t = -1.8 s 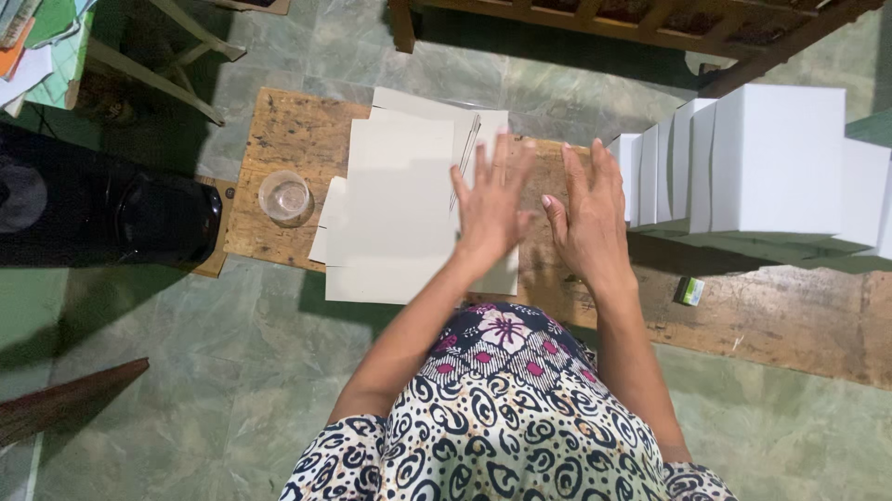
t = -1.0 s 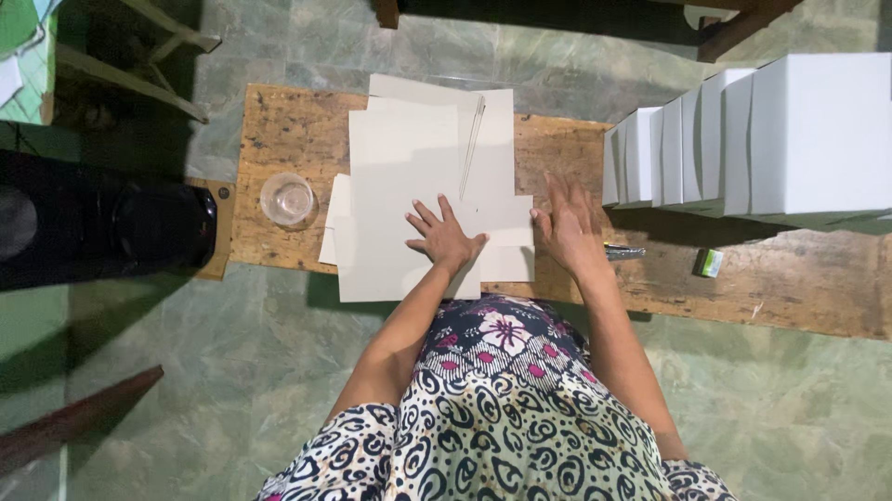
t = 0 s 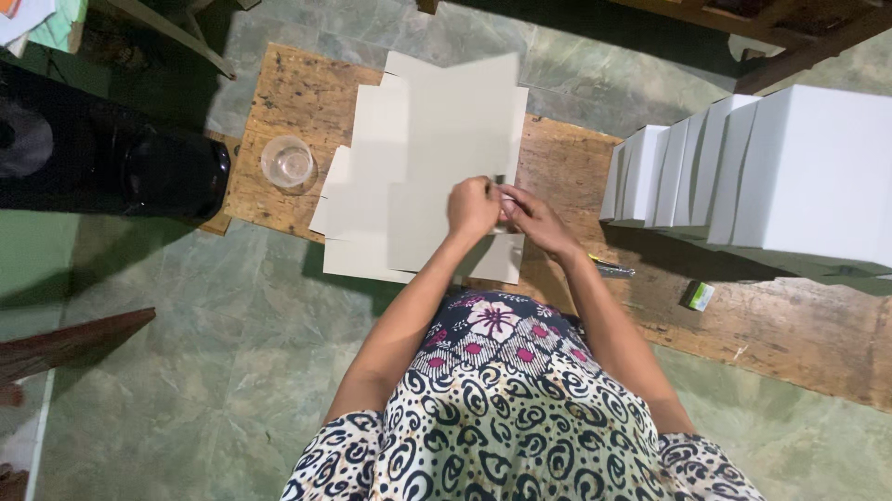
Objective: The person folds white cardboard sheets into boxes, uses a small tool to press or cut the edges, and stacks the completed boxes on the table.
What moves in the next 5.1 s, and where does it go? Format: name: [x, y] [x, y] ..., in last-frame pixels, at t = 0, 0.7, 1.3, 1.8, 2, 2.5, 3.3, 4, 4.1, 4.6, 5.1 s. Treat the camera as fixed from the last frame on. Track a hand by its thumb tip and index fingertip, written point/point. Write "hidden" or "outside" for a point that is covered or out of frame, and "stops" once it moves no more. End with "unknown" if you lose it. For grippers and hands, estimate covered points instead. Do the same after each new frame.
die-cut cardboard box sheet, grey with a white back: [457, 170] [486, 165] [475, 191] [468, 187] [471, 171] [499, 174] [490, 163] [457, 148] [459, 148] [470, 137] [408, 86]
left hand: [495, 186]/[490, 191] [424, 179]/[405, 179] [389, 168]/[433, 146] [431, 167]/[463, 167] [421, 161]/[457, 157] [428, 162]/[458, 164] [490, 179]/[475, 157] [420, 141]/[420, 124] [427, 139]/[418, 117] [447, 131]/[442, 113] [386, 89]/[391, 79]
right hand: [507, 206]/[501, 189] [543, 189]/[536, 177] [560, 194]/[557, 184] [520, 202]/[524, 184] [542, 189]/[539, 180] [546, 183]/[542, 169] [516, 183]/[518, 172] [581, 196]/[563, 191] [587, 196]/[568, 186] [517, 245]/[521, 206] [582, 171]/[556, 162]

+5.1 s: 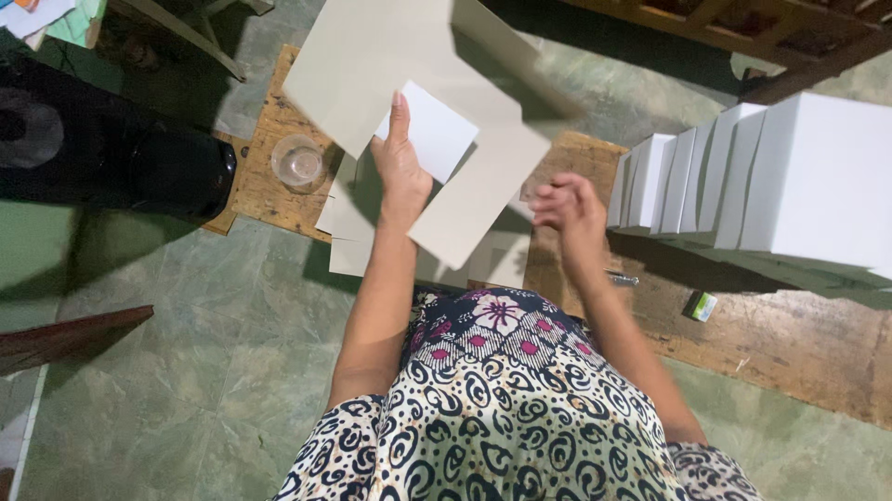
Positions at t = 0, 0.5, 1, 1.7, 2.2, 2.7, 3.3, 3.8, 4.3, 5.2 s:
die-cut cardboard box sheet, grey with a white back: [418, 90] [420, 75] [439, 69] [452, 106] [472, 106] [448, 108] [446, 108] [493, 132] [490, 145] [476, 176]
left hand: [396, 96]/[401, 87] [406, 102]/[403, 88] [407, 121]/[428, 105] [395, 130]/[410, 122] [454, 173]/[455, 179] [492, 211]/[517, 202] [419, 173]/[415, 182] [440, 152]/[459, 159] [447, 127]/[465, 133] [425, 225]/[399, 200]
right hand: [583, 179]/[558, 171] [508, 216]/[515, 200] [547, 183]/[545, 193] [585, 190]/[607, 166] [540, 198]/[592, 152] [543, 210]/[639, 145] [585, 210]/[598, 193] [509, 255]/[489, 206] [500, 242]/[470, 212] [514, 253]/[502, 243]

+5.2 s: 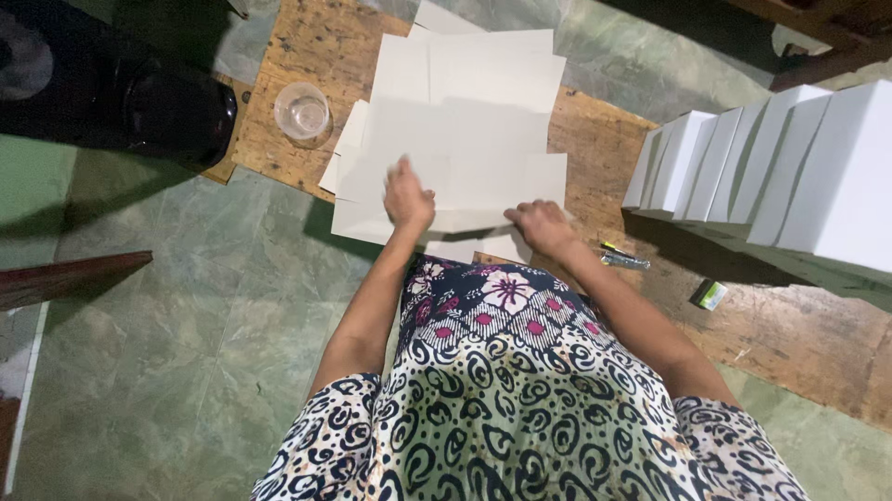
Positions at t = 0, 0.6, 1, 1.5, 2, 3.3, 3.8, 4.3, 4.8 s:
left hand: [430, 189]/[404, 160] [458, 202]/[441, 195] [454, 197]/[435, 181] [485, 223]/[474, 179] [487, 219]/[475, 178] [451, 157]/[437, 157] [453, 160]/[454, 156] [456, 147]/[453, 162] [442, 139]/[441, 149]
right hand: [522, 224]/[510, 213] [510, 198]/[523, 185] [507, 200]/[502, 176] [506, 231]/[492, 203] [527, 174]/[526, 160] [533, 158]/[549, 147] [532, 157]/[547, 155] [528, 149]/[534, 143] [549, 147]/[543, 145]

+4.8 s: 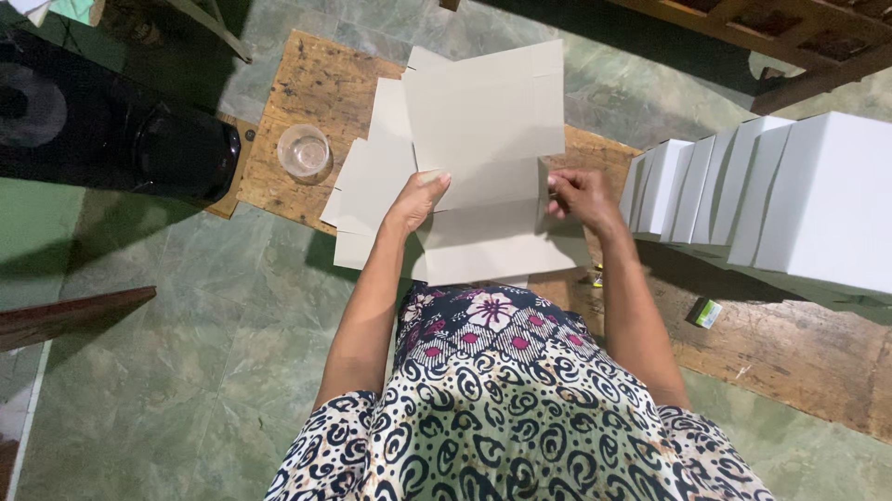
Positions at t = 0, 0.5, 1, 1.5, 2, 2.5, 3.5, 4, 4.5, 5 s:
die-cut cardboard box sheet, grey with a white back: [489, 167] [492, 178] [521, 137] [516, 131] [522, 127] [528, 128] [529, 172] [554, 172] [543, 164] [544, 176]
left hand: [451, 177]/[450, 185] [451, 171]/[454, 174] [403, 154]/[439, 158] [449, 187]/[495, 138] [497, 175]/[501, 149] [482, 150]/[489, 136] [464, 130]/[468, 121] [514, 149]/[521, 138] [489, 139]/[492, 131] [483, 123]/[493, 113]
right hand: [553, 182]/[547, 180] [527, 201]/[528, 202] [575, 157]/[567, 159] [555, 146]/[549, 154] [530, 146]/[543, 136] [535, 148]/[556, 141] [657, 148]/[621, 142] [633, 136]/[648, 135] [657, 137]/[653, 104] [595, 158]/[588, 163]

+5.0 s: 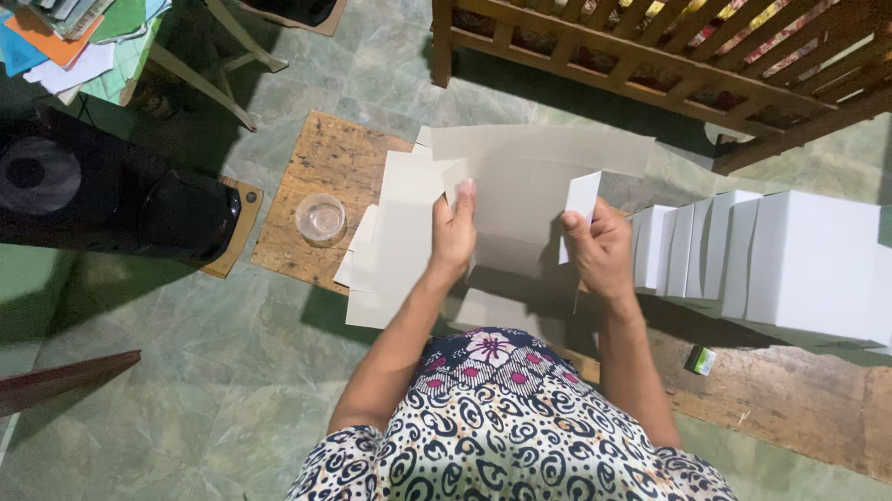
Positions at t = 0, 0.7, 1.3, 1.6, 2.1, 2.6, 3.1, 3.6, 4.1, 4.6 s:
die-cut cardboard box sheet, grey with a white back: [523, 230] [531, 232] [518, 233] [524, 245] [547, 261] [536, 270] [520, 250] [474, 203] [465, 263] [455, 272]
left hand: [468, 184]/[476, 176] [489, 177]/[496, 188] [489, 181]/[474, 182] [506, 194]/[484, 200] [452, 197]/[516, 180] [471, 245]/[500, 227] [508, 174]/[500, 169] [503, 130]/[477, 81] [505, 286]/[506, 241] [492, 297]/[513, 243]
right hand: [567, 213]/[561, 218] [580, 207]/[577, 218] [648, 198]/[633, 193] [636, 230]/[616, 200] [625, 205]/[626, 203] [592, 213]/[587, 214] [564, 231]/[592, 183] [605, 194]/[602, 183] [555, 273]/[558, 268] [525, 293]/[548, 286]

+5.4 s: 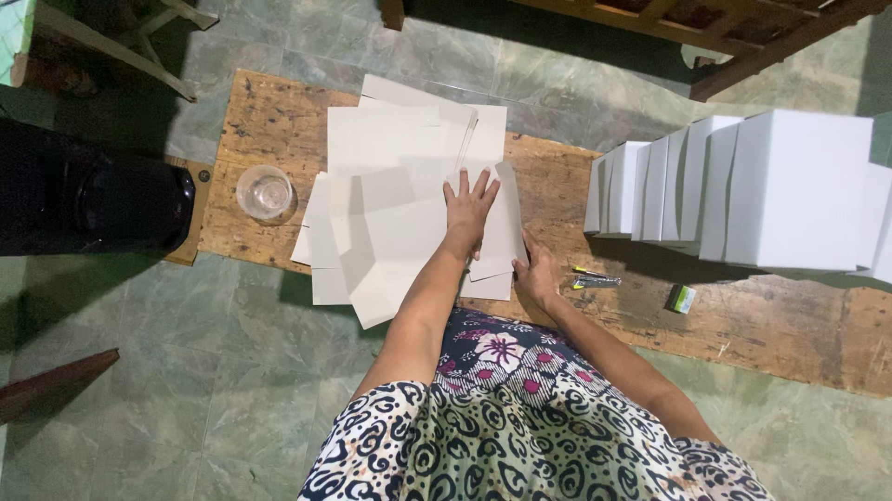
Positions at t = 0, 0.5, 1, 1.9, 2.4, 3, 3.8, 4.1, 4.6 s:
die-cut cardboard box sheet, grey with a white back: [425, 237] [417, 233] [420, 230] [420, 229] [416, 233] [429, 231] [431, 231] [415, 234] [405, 234]
left hand: [470, 257]/[497, 178] [480, 250]/[483, 181] [505, 208]/[488, 189] [483, 241]/[470, 199] [480, 245]/[465, 196] [468, 263]/[451, 209] [457, 284]/[452, 202] [456, 283]/[448, 202] [414, 226]/[413, 217]
right hand: [514, 261]/[524, 227] [510, 258]/[503, 227] [498, 261]/[499, 227] [486, 221]/[490, 184] [496, 253]/[498, 218] [518, 226]/[523, 211] [520, 233]/[512, 228] [478, 242]/[470, 228] [441, 254]/[439, 220]

